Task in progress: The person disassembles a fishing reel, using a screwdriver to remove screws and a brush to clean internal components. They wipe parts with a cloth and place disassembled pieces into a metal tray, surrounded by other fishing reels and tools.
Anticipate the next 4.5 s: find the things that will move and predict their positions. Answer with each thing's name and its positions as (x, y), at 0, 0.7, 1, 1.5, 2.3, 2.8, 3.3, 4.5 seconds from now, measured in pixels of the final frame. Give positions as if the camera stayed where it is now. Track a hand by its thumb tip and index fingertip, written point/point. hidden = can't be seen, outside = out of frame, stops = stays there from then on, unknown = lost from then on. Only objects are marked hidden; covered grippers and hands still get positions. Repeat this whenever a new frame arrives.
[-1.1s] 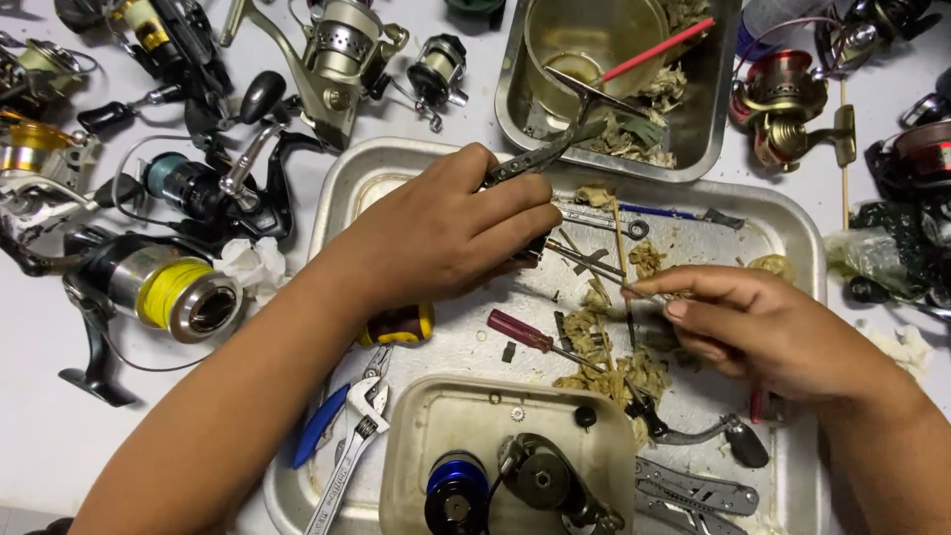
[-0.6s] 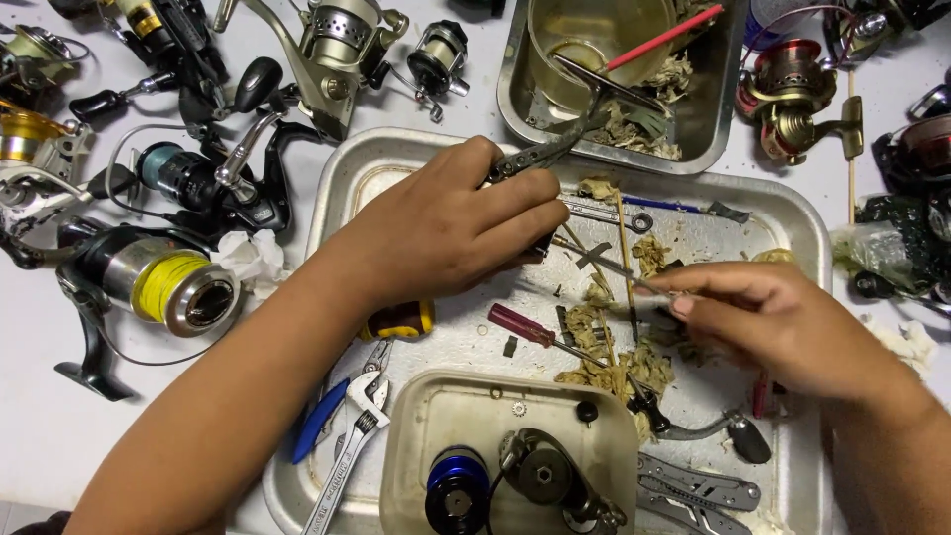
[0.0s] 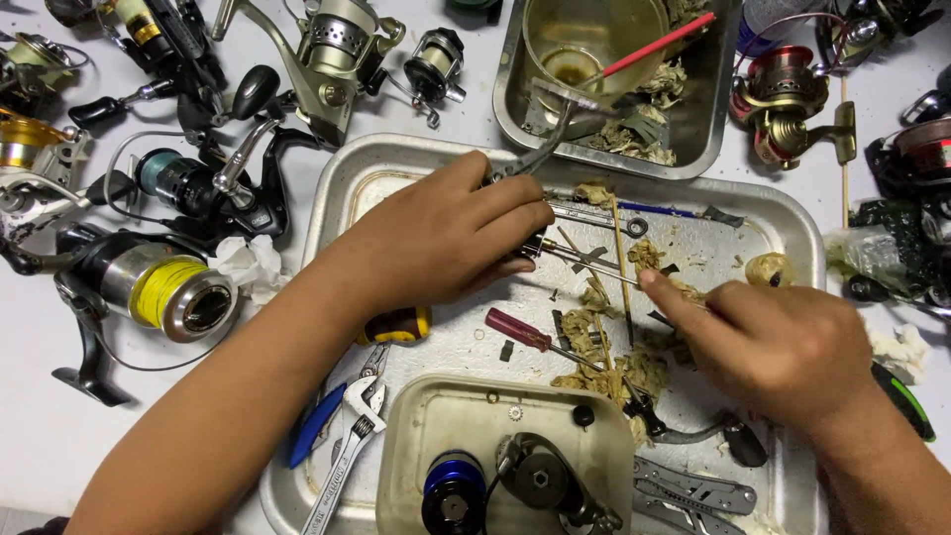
dark fishing reel body with mounting foot: (507, 174) (504, 177) (492, 155) (492, 150) (500, 156) (505, 161) (507, 166) (501, 159)
long screwdriver with red handle: (645, 287) (669, 293) (688, 275) (695, 274) (691, 281) (690, 297) (690, 295) (693, 283)
left hand: (536, 267)/(543, 213) (489, 203)/(554, 213) (526, 237)/(542, 188) (515, 227)/(536, 184) (531, 248)/(544, 197) stops
right hand: (718, 287)/(648, 277) (709, 314)/(667, 324) (711, 300)/(715, 265) (725, 299)/(735, 267) (726, 302)/(729, 280) (724, 316)/(713, 326) (722, 316)/(709, 311) (727, 306)/(730, 280)

